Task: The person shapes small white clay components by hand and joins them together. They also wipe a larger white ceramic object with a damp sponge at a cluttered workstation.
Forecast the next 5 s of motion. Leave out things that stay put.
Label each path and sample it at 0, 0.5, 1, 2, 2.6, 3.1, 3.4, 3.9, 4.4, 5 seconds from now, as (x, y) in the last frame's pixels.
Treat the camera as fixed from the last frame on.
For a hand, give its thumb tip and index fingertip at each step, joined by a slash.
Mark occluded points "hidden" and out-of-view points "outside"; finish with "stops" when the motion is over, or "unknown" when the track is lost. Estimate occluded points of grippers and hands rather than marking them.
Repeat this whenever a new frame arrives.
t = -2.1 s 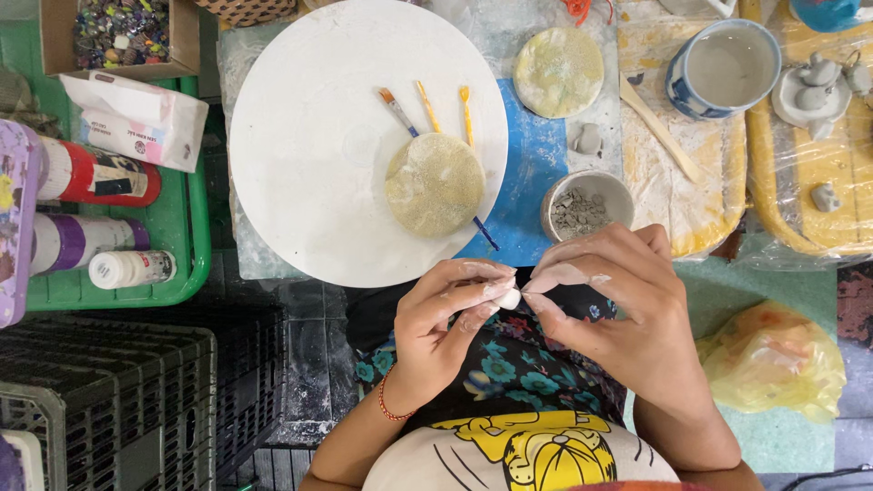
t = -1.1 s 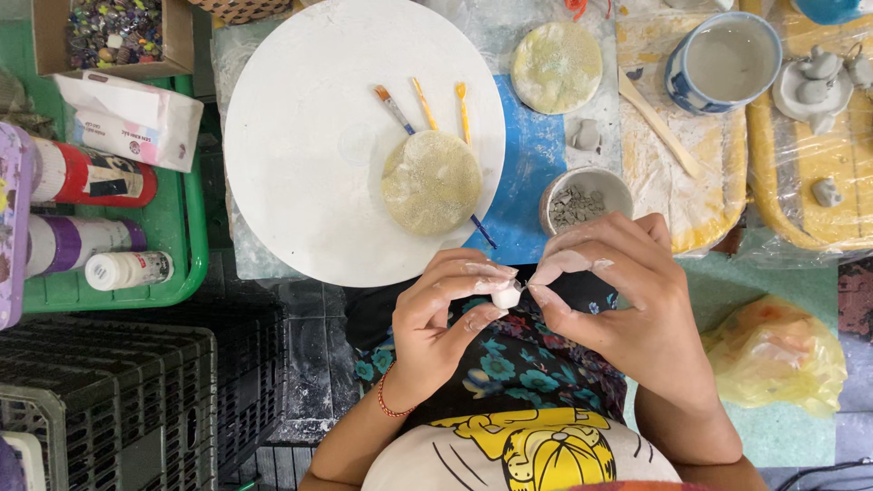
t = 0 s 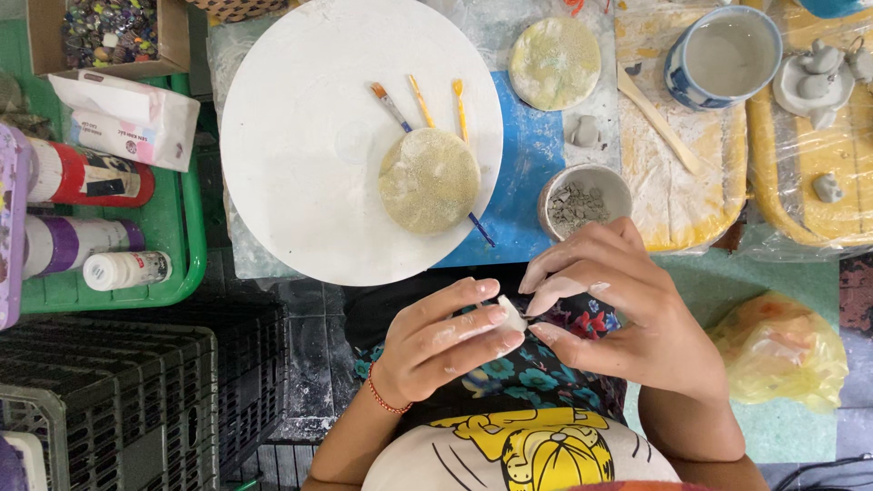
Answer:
small white clay piece: (510, 316) (515, 334) (499, 333) (492, 302) (494, 295) (498, 290) (497, 286) (492, 298) (496, 316) (498, 320)
small thin metal blade: (527, 319) (531, 322) (526, 322) (508, 312) (516, 303) (519, 299) (517, 297) (515, 294) (523, 314) (525, 313)
left hand: (509, 334)/(514, 331) (521, 352)/(520, 350) (481, 347)/(485, 320) (474, 317)/(488, 286) (482, 312)/(481, 277) (483, 304)/(484, 277) (482, 296)/(478, 270) (480, 309)/(470, 280) (476, 324)/(469, 303) (481, 332)/(471, 314)
right hand: (546, 337)/(546, 305) (544, 323)/(553, 308) (546, 326)/(550, 309) (524, 322)/(527, 299) (530, 308)/(534, 292) (528, 298)/(537, 283) (518, 313)/(535, 274) (515, 302)/(533, 274) (530, 322)/(538, 296) (532, 311)/(543, 295)

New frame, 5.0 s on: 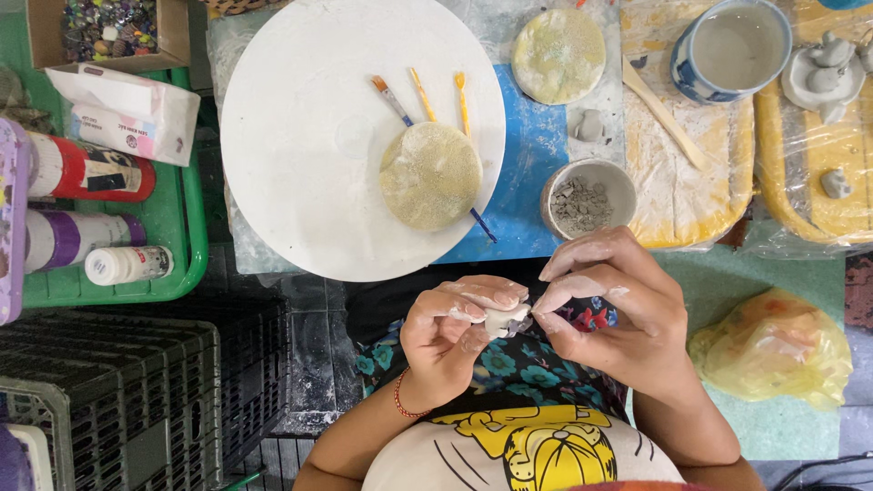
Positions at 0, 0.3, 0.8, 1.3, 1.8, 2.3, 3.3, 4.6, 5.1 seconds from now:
small white clay piece: (503, 319) (502, 318) (499, 319) (499, 318) (500, 319) (499, 318) (493, 307) (499, 299) (492, 299)
left hand: (486, 331)/(476, 313) (485, 330)/(475, 312) (483, 332)/(474, 310) (484, 333)/(471, 312) (486, 334)/(473, 317) (485, 333)/(473, 313) (484, 325)/(468, 295) (493, 318)/(499, 278) (484, 319)/(492, 279)
right hand: (537, 310)/(549, 294) (538, 310)/(550, 295) (526, 312)/(544, 294) (530, 321)/(544, 298) (530, 320)/(543, 299) (527, 318)/(547, 298) (527, 318)/(547, 301) (519, 317)/(539, 305) (528, 311)/(546, 303)

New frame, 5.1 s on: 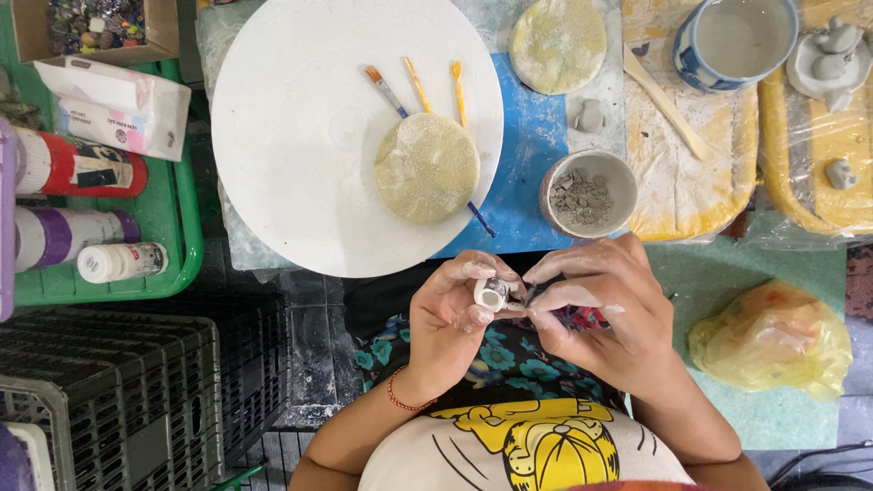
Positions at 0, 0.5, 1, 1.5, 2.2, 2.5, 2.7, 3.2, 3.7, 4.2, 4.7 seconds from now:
small white clay piece: (491, 293) (487, 293) (485, 291) (488, 291) (507, 286) (507, 288) (500, 284) (508, 283) (513, 282) (503, 276) (498, 271)
small thin metal blade: (518, 306) hidden hidden hidden (527, 281) (525, 286) (517, 283) stops
left hand: (482, 314)/(491, 272) (469, 294)/(494, 273) (487, 306)/(480, 276) (488, 308)/(482, 274) (493, 299)/(499, 253) (488, 295)/(498, 247) (477, 292)/(489, 243) (491, 284)/(497, 239) (496, 278)/(510, 242) (492, 293)/(482, 250) (489, 289)/(474, 250)
right hand: (528, 306)/(546, 298) (526, 302)/(531, 280) (518, 300)/(520, 270) (515, 288)/(523, 271) (538, 280)/(554, 261) (540, 290)/(546, 265) (539, 304)/(541, 270) (539, 284)/(547, 262) (545, 292)/(548, 267) (535, 288)/(539, 262) (526, 289)/(536, 269)

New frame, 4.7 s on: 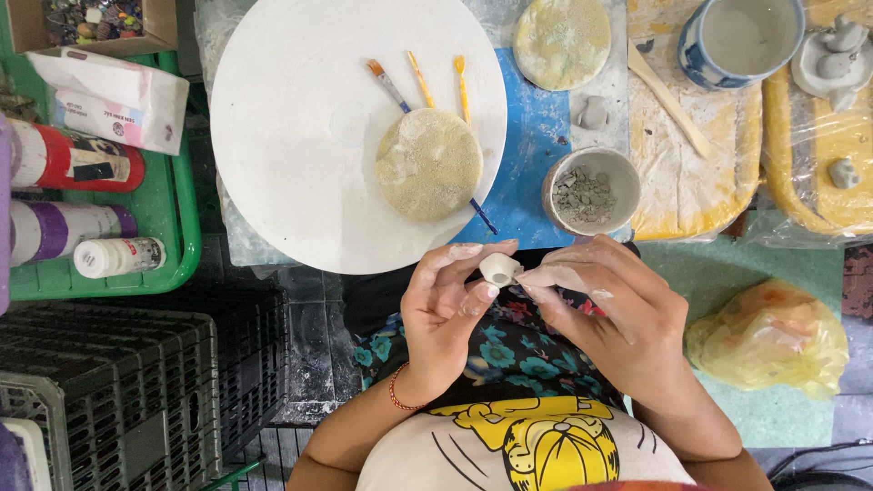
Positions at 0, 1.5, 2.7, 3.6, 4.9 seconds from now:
small thin metal blade: (516, 278) (501, 281) (499, 289) (506, 288) hidden
left hand: (490, 288)/(474, 249) (478, 291)/(463, 244) (483, 289)/(463, 247) (486, 286)/(467, 245) (489, 284)/(512, 260)
right hand: (528, 288)/(538, 268) (512, 280)/(519, 265) (509, 290)/(518, 275) (518, 291)/(528, 282) (532, 306)/(536, 286)

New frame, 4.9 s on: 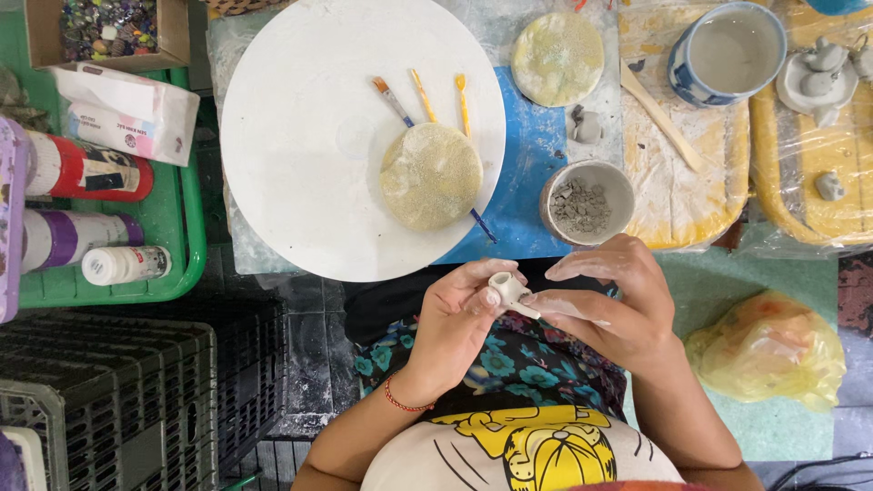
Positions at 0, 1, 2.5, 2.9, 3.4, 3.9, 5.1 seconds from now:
small white clay piece: (507, 291) (501, 275) (505, 305) (493, 285) (485, 292) stops
left hand: (490, 292)/(512, 269) (478, 273)/(506, 257) (483, 310)/(505, 283) (468, 283)/(502, 272) (459, 277)/(499, 275) (464, 287)/(501, 277) (468, 295)/(502, 283)
right hand: (532, 313)/(536, 293) (524, 295)/(546, 291) (524, 333)/(541, 317) (536, 312)/(555, 315) (522, 307)/(535, 287) (506, 324)/(516, 300) (503, 332)/(517, 306)

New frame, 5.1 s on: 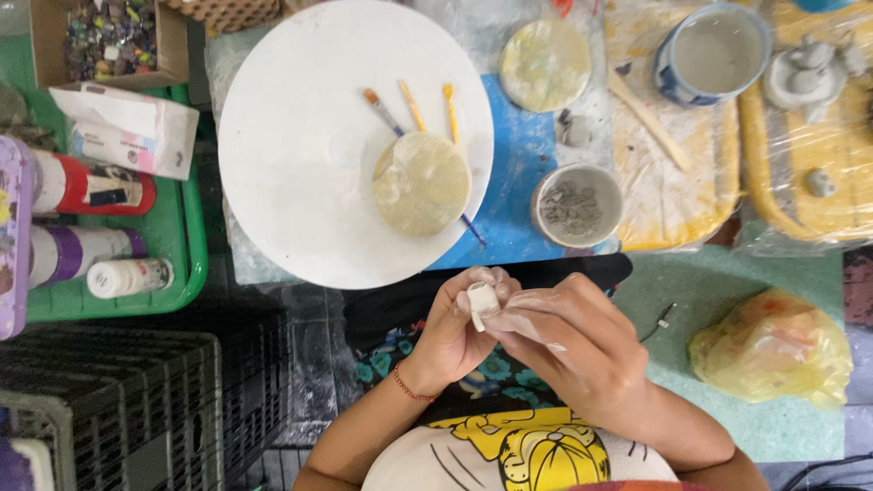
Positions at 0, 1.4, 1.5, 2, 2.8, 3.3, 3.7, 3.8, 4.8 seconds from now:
small white clay piece: (482, 300) (551, 207) (554, 212) (578, 222) (576, 203) (588, 218) (582, 221) stops
left hand: (460, 300)/(494, 288) (541, 226)/(541, 187) (544, 233)/(545, 194) (573, 240)/(575, 201) (565, 225)/(574, 192) (580, 239)/(582, 198) (571, 234)/(577, 199) (570, 233)/(577, 198) (577, 235)/(589, 196)
right hand: (493, 335)/(504, 309) (566, 227)/(571, 211) (568, 234)/(580, 223) (604, 235)/(610, 223) (619, 219)/(616, 193) (599, 226)/(608, 203) (596, 218)/(601, 211) (598, 218)/(600, 212) (587, 237)/(607, 213)

